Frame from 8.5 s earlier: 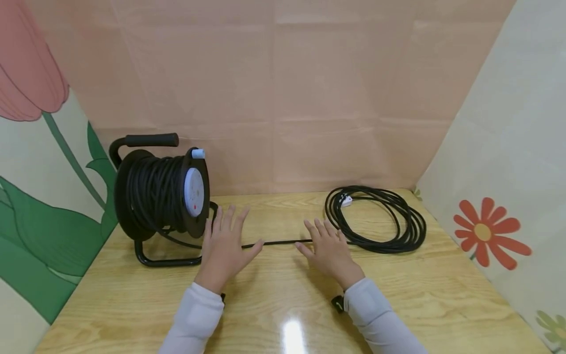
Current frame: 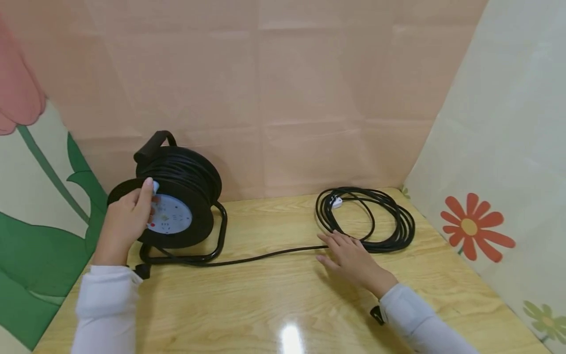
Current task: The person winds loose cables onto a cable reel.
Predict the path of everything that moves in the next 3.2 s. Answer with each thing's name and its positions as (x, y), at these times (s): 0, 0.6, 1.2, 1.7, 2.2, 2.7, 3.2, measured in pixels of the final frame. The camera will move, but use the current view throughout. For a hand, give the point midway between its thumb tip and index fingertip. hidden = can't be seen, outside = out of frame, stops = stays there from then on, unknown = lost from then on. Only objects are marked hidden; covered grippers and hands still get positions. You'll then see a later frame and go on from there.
right hand: (332, 246) (328, 245) (335, 248) (348, 231) (356, 227) (361, 225) unknown

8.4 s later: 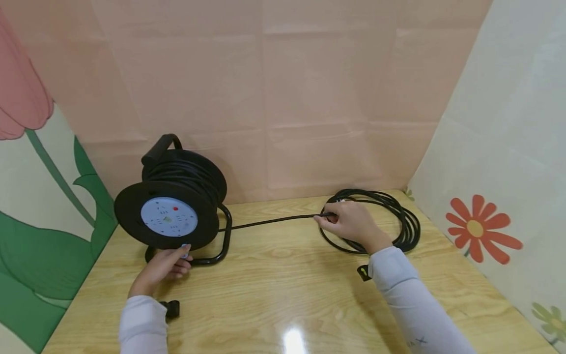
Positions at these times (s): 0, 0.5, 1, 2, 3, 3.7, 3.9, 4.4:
left hand: (205, 253) (196, 252) (178, 248) (147, 234) (135, 218) (132, 206) (135, 203) (147, 195)
right hand: (339, 221) (332, 224) (315, 226) (290, 226) (273, 229) (263, 224) (261, 227) (258, 227)

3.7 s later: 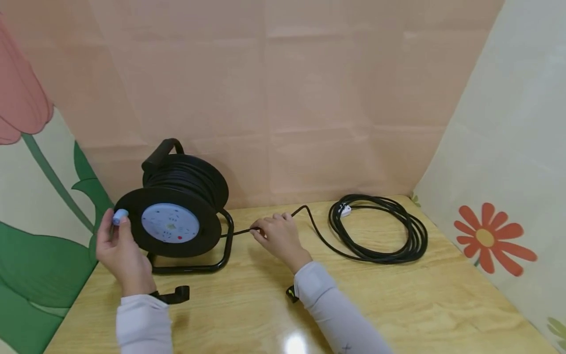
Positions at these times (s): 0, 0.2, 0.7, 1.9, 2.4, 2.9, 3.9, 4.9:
left hand: (132, 212) (134, 209) (147, 201) (183, 199) (194, 201) (195, 201) (196, 203) (207, 206)
right hand: (266, 231) (263, 234) (261, 234) (257, 237) (258, 248) (289, 239) (368, 247) (388, 228)

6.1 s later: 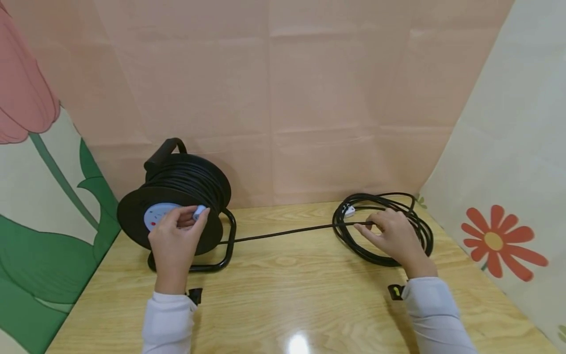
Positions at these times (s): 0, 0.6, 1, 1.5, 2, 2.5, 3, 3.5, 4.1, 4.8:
left hand: (217, 210) (226, 222) (229, 230) (230, 239) (230, 244) (228, 251) (225, 252) (222, 256) (218, 258) (209, 261)
right hand: (377, 231) (367, 232) (360, 234) (351, 237) (346, 238) (341, 237) (333, 222) (328, 213) (329, 217) (320, 218)

